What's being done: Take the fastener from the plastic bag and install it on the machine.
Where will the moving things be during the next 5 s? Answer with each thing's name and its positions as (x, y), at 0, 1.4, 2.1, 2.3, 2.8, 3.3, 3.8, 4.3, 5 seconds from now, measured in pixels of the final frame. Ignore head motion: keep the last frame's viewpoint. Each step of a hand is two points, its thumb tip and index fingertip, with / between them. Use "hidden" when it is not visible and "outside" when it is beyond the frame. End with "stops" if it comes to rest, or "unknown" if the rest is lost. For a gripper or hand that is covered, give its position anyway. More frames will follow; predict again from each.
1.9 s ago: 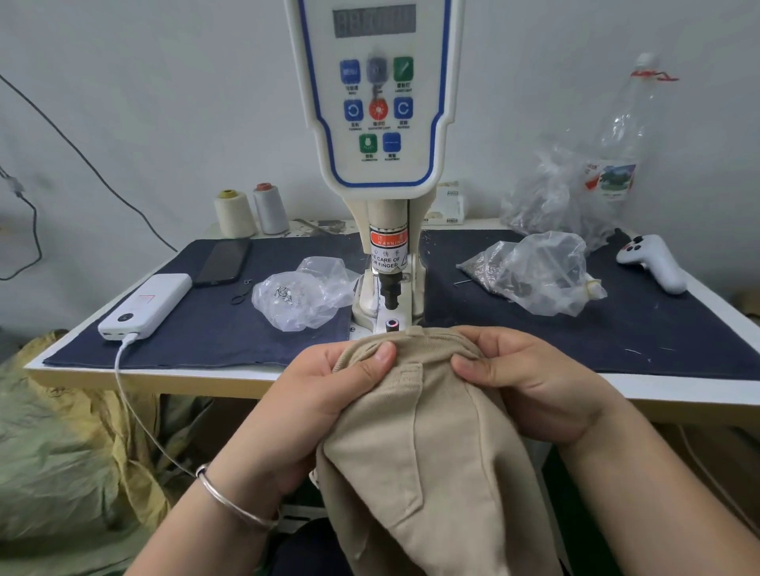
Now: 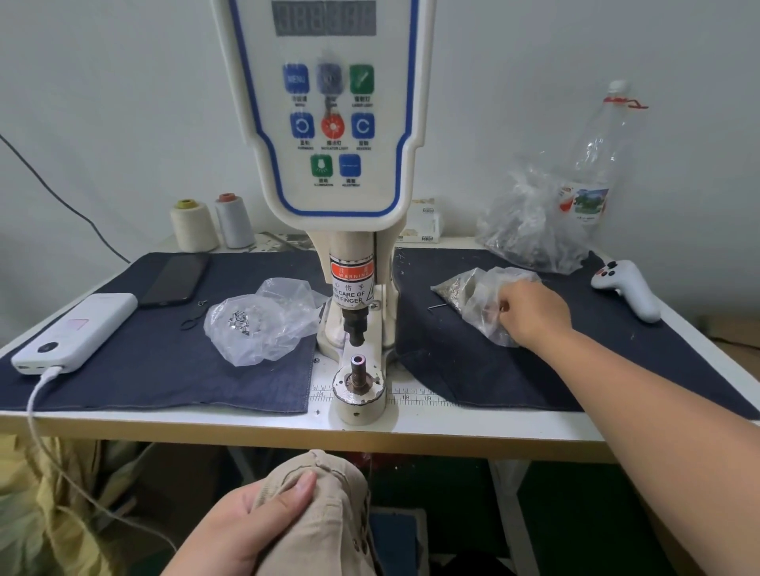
beige pants: (318, 523) (287, 565) (300, 554) (303, 552) (305, 553) (308, 554) (302, 570) (297, 575) outside
small metal rivet cap: hidden (381, 351) hidden hidden hidden hidden (392, 356) (365, 347) (365, 341)
left hand: (318, 501)/(341, 487) (283, 540)/(309, 503) unknown
right hand: (507, 307)/(500, 310) (383, 355)/(379, 350) (522, 307)/(522, 304) (447, 389)/(444, 378) (423, 389)/(413, 384) (423, 388)/(423, 392) (394, 359)/(393, 363) (357, 354)/(361, 360) (367, 349)/(365, 350)

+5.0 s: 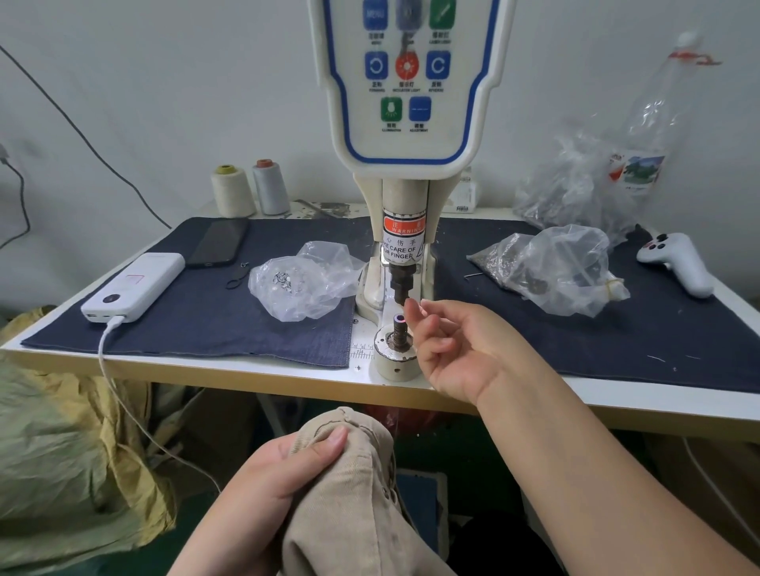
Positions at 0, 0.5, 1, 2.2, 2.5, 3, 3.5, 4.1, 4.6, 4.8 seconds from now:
beige pants: (350, 504) (350, 504) (345, 501) (245, 450) (255, 447) (257, 449) (262, 448) stops
left hand: (350, 445)/(369, 443) (353, 445)/(368, 447) (341, 437)/(361, 448) (238, 371)/(279, 390) (249, 368)/(286, 386) (250, 374)/(287, 392) (257, 369)/(290, 387) stops
right hand: (412, 307)/(409, 308) (413, 317)/(402, 308) (426, 312)/(392, 304) (287, 282)/(285, 280) (300, 284)/(297, 274) (300, 282)/(295, 282) (296, 281)/(287, 277) (295, 279)/(291, 283) (289, 276)/(280, 276) (285, 277)/(281, 278)

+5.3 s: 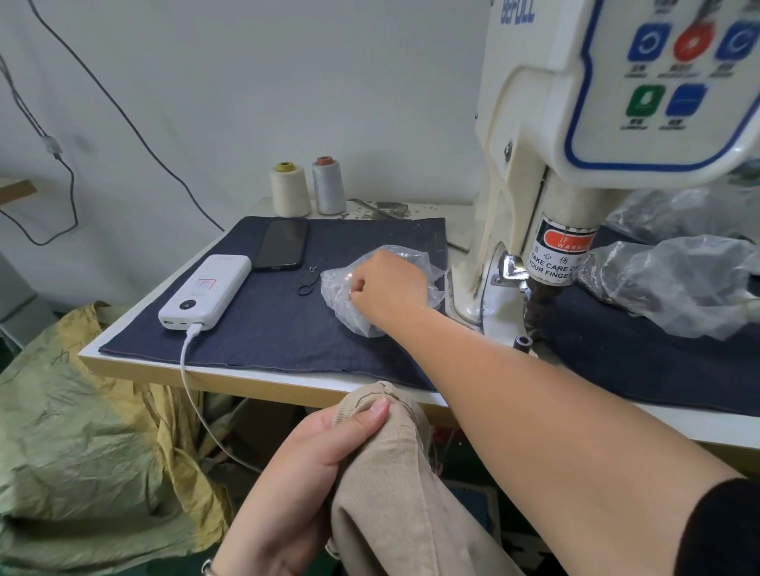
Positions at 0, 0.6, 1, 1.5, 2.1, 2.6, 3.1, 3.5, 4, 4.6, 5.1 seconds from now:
beige pants: (399, 492) (412, 502) (414, 501) (409, 506) (548, 573) outside outside outside (586, 568) (541, 549) (539, 550)
small silver rivet tack: hidden hidden hidden (358, 318) (586, 414) (646, 415) (614, 414) (625, 417) (616, 397) (540, 329) (535, 335)
left hand: (393, 405)/(406, 419) (407, 414)/(423, 429) (406, 408)/(418, 426) (361, 350)/(335, 399) (584, 430)/(557, 427) (640, 427)/(629, 433) (583, 408)/(601, 421) (607, 414)/(618, 419) (595, 406)/(615, 415) (536, 406)/(552, 404) (532, 408)/(549, 406)
right hand: (369, 282)/(362, 292) (366, 270)/(373, 279) (371, 267)/(373, 272) (362, 324)/(365, 329) (581, 380)/(586, 401) (644, 389)/(646, 412) (612, 404)/(618, 408) (607, 420)/(613, 412) (592, 394)/(608, 403) (524, 330)/(540, 335) (517, 334)/(540, 335)

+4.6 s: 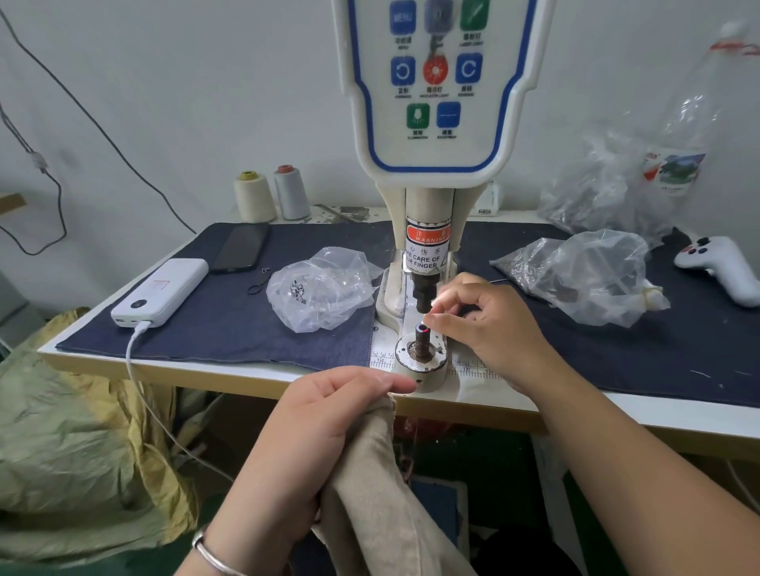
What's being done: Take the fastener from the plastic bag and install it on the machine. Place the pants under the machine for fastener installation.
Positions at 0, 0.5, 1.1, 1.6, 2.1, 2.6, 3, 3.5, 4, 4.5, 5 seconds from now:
beige pants: (378, 499) (377, 500) (375, 499) (411, 514) (464, 536) (459, 489) (448, 429) (431, 429) stops
left hand: (386, 378)/(414, 379) (385, 380)/(412, 381) (388, 386)/(413, 391) (427, 435)/(465, 395) (412, 443)/(435, 450) (412, 407)/(398, 423) (391, 313)/(376, 334) (399, 313)/(367, 333) (394, 320)/(371, 344) (392, 312)/(369, 342) (390, 319)/(373, 338)
right hand: (422, 318)/(429, 321) (418, 322)/(429, 321) (467, 324)/(471, 332) (444, 538)/(401, 454) (517, 491)/(450, 433) (472, 385)/(451, 389) (446, 316)/(432, 320) (443, 305)/(478, 341) (450, 315)/(459, 337) (450, 307)/(458, 342) (447, 308)/(449, 341)

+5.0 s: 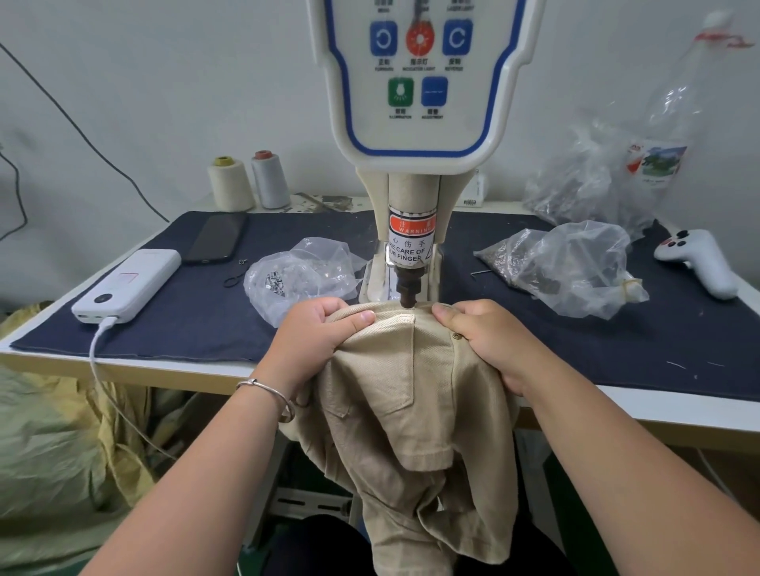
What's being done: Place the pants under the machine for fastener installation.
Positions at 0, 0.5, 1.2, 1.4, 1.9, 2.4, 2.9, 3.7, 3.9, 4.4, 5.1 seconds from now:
beige pants: (413, 425) (416, 424) (414, 428) (412, 427) (412, 431) (412, 432) (413, 433) (434, 450) (455, 483) outside outside
small metal rivet cap: hidden hidden hidden hidden hidden hidden (409, 319) (415, 353) (437, 398) (518, 492) outside
left hand: (372, 314)/(355, 334) (372, 307)/(361, 335) (378, 320)/(361, 342) (377, 318)/(358, 338) (373, 317)/(344, 345) (373, 317)/(349, 342) (372, 315)/(350, 343) (368, 322)/(331, 363) (382, 355)/(332, 395) (430, 419)/(457, 436) (476, 530)/(490, 553)
right hand: (431, 302)/(433, 336) (431, 307)/(436, 332) (434, 308)/(461, 331) (433, 308)/(455, 330) (431, 308)/(442, 333) (432, 309)/(443, 336) (433, 308)/(441, 335) (449, 318)/(433, 336) (482, 354)/(451, 370) (589, 406)/(498, 410) (579, 481)/(485, 455)

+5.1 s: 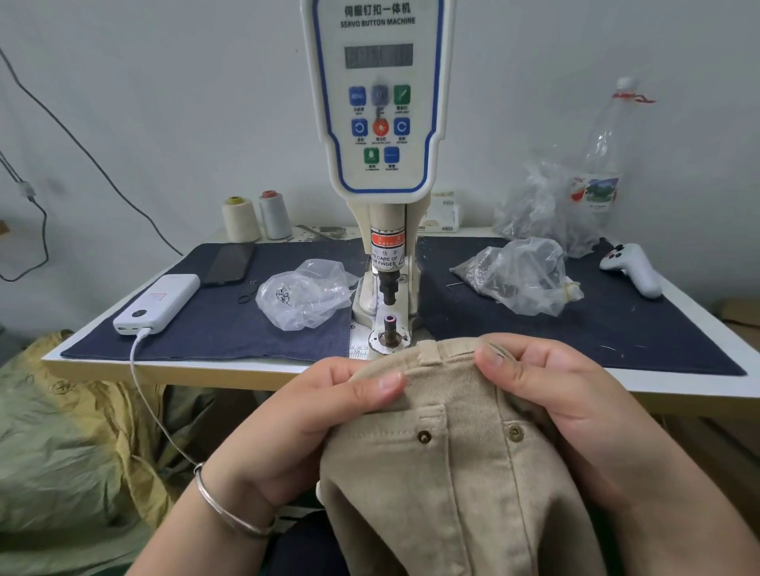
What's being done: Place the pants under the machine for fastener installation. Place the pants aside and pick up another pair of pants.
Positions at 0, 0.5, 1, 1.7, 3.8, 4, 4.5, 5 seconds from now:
beige pants: (451, 475) (453, 488) (441, 470) (513, 467) outside outside hidden hidden
small metal rivet cap: (424, 437) (428, 448) (343, 445) hidden hidden hidden hidden hidden
left hand: (410, 381)/(426, 412) (430, 393)/(442, 384) (389, 371)/(412, 377) (469, 419)/(471, 399) (644, 445)/(665, 464) (662, 459)/(639, 437) (416, 410)/(432, 424) outside
right hand: (470, 361)/(430, 372) (425, 381)/(417, 397) (501, 427)/(484, 390) (608, 435)/(553, 337) outside outside outside (301, 448)/(308, 426)

